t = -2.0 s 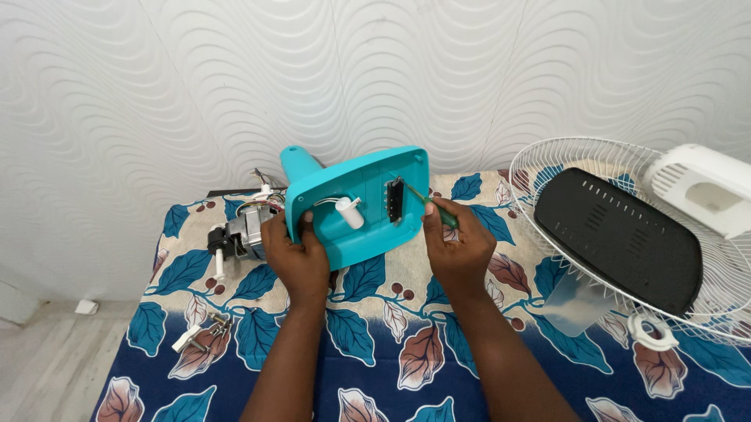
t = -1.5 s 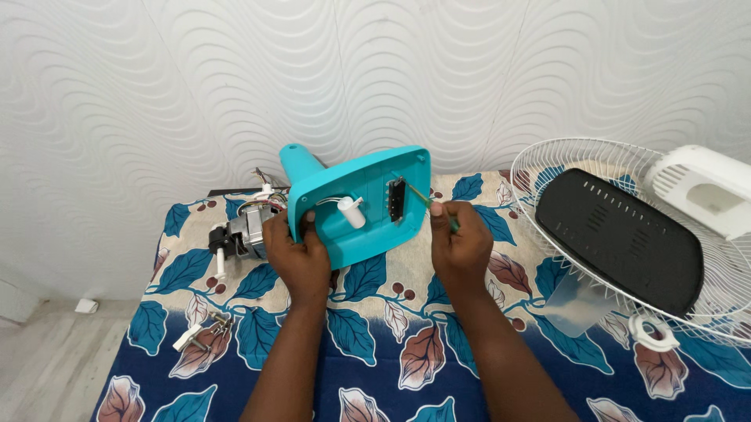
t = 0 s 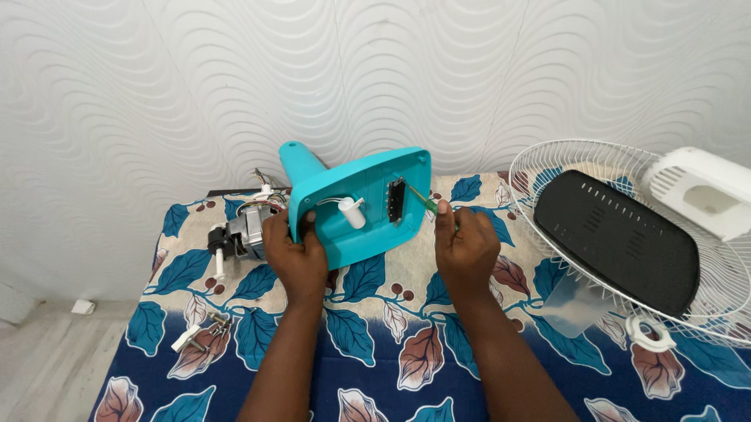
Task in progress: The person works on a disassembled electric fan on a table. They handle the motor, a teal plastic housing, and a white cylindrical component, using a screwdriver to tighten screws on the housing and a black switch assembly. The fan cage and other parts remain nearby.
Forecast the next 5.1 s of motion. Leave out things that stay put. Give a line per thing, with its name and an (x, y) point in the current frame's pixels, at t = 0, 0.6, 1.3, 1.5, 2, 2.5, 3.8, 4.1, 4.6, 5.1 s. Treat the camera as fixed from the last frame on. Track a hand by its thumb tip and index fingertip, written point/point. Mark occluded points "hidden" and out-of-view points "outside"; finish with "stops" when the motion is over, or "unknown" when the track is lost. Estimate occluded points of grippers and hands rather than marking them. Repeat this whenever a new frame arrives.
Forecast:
green screwdriver: (435, 209) (438, 205) (435, 211) (438, 210) (437, 212) (433, 211) (433, 212) (437, 209) (417, 221) (417, 227)
right hand: (439, 207)/(449, 232) (432, 208)/(442, 203) (425, 212)/(434, 202) (428, 209)/(438, 202) (430, 207)/(441, 222) (424, 208)/(433, 220) (426, 210)/(436, 205) (426, 207)/(438, 206) (397, 238)/(412, 215) (400, 236)/(404, 222)

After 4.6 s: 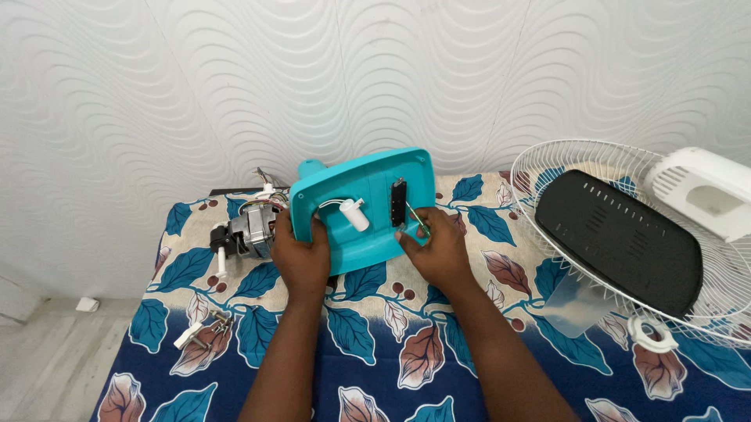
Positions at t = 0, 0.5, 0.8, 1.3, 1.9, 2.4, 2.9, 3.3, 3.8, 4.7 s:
green screwdriver: (419, 220) (418, 226) (418, 228) (423, 226) (424, 223) (423, 226) (423, 225) (425, 226) (432, 218) (431, 206)
right hand: (398, 237)/(414, 215) (401, 235)/(406, 221) (405, 233)/(411, 229) (395, 233)/(413, 219) (398, 238)/(417, 208) (400, 232)/(414, 222) (398, 228)/(409, 216) (402, 236)/(413, 221) (426, 219)/(427, 203) (428, 216)/(432, 201)

